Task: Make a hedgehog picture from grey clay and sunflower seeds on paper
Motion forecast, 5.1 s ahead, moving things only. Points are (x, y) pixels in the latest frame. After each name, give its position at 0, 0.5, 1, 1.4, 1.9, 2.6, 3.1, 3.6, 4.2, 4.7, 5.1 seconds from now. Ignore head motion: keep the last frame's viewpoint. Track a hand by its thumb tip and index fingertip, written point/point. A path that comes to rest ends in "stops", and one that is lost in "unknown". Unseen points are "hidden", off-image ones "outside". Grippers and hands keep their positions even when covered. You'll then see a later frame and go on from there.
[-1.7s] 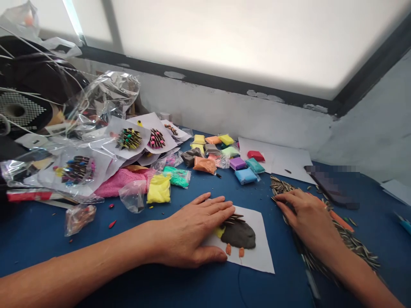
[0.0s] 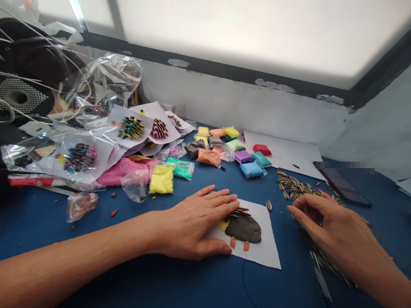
striped sunflower seed: (269, 205) (269, 205) (269, 205) (269, 205) (269, 206) (267, 217) (246, 221) (235, 221) (234, 220) (238, 221) (238, 221)
right hand: (289, 205)/(292, 211) (287, 208)/(286, 210) (292, 210)/(281, 207) (287, 214)/(277, 216) (277, 208)/(266, 204) (273, 219)/(268, 221) (259, 227)/(250, 227) (244, 225)/(236, 229) (246, 225)/(238, 233) (288, 211)/(276, 203) (308, 205)/(304, 210)

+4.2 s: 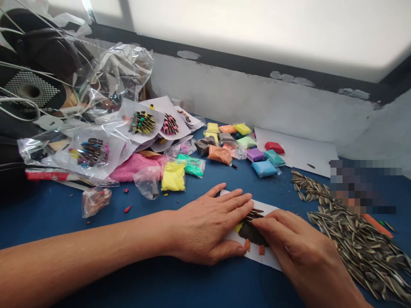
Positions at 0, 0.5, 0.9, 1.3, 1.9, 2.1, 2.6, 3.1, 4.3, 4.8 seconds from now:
striped sunflower seed: hidden (301, 223) (301, 223) (302, 224) (295, 218) (293, 221) (284, 231) (260, 231) (251, 226) (253, 227)
right hand: (265, 228)/(255, 236) (311, 216)/(296, 206) (330, 209)/(324, 214) (309, 218)/(297, 224) (299, 217)/(293, 223) (305, 212)/(301, 220) (293, 236)/(285, 234) (272, 238)/(264, 238) (264, 235)/(253, 238) (278, 230)/(265, 221)

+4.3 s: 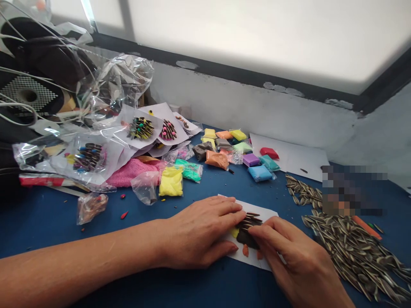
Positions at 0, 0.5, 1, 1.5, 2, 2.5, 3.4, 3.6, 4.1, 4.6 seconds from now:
striped sunflower seed: hidden hidden hidden (303, 219) (304, 212) (268, 237) (245, 230) stops
right hand: (260, 239)/(250, 242) (273, 233)/(261, 225) (315, 211)/(302, 206) (305, 219)/(303, 225) (307, 217)/(301, 215) (275, 243)/(267, 240) (253, 240)/(245, 238) (252, 241)/(246, 239) (253, 241)/(246, 239) (279, 224)/(273, 220)

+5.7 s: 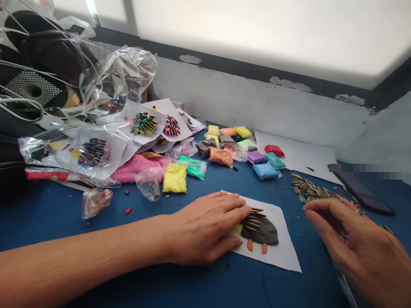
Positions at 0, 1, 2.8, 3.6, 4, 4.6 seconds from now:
striped sunflower seed: (304, 208) (248, 230) (251, 232) (251, 232) hidden hidden
striped sunflower seed: hidden hidden hidden (255, 241) (247, 237) (247, 235)
right hand: (309, 213)/(305, 211) (258, 241)/(249, 237) unknown

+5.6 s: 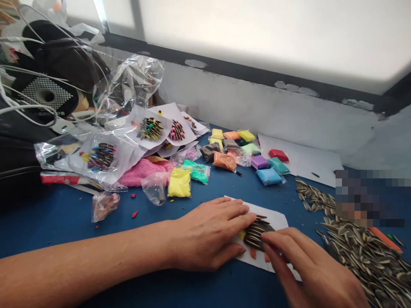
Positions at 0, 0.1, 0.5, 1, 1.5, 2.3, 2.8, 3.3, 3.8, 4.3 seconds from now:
striped sunflower seed: hidden hidden hidden (332, 224) (333, 219) (280, 229) (269, 224) stops
left hand: (245, 252)/(260, 224) (245, 253)/(260, 222) (240, 251)/(262, 219) (235, 252)/(259, 218) (235, 251)/(260, 218) (240, 255)/(257, 216) stops
right hand: (273, 252)/(261, 242) (283, 247)/(268, 232) (342, 220)/(329, 223) (336, 221)/(328, 228) (335, 221)/(333, 227) (288, 242)/(274, 229) (279, 235)/(269, 228) (277, 233)/(267, 230) (275, 234)/(264, 234) (319, 206)/(309, 205)

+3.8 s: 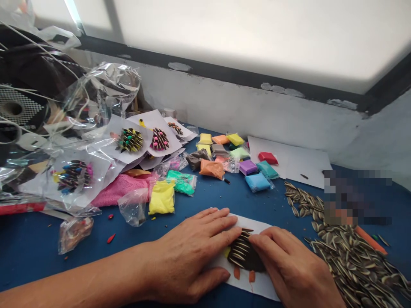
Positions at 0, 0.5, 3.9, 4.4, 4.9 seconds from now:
striped sunflower seed: hidden (302, 213) hidden (248, 245) (250, 245)
right hand: (259, 248)/(250, 248) (305, 213)/(297, 211) unknown

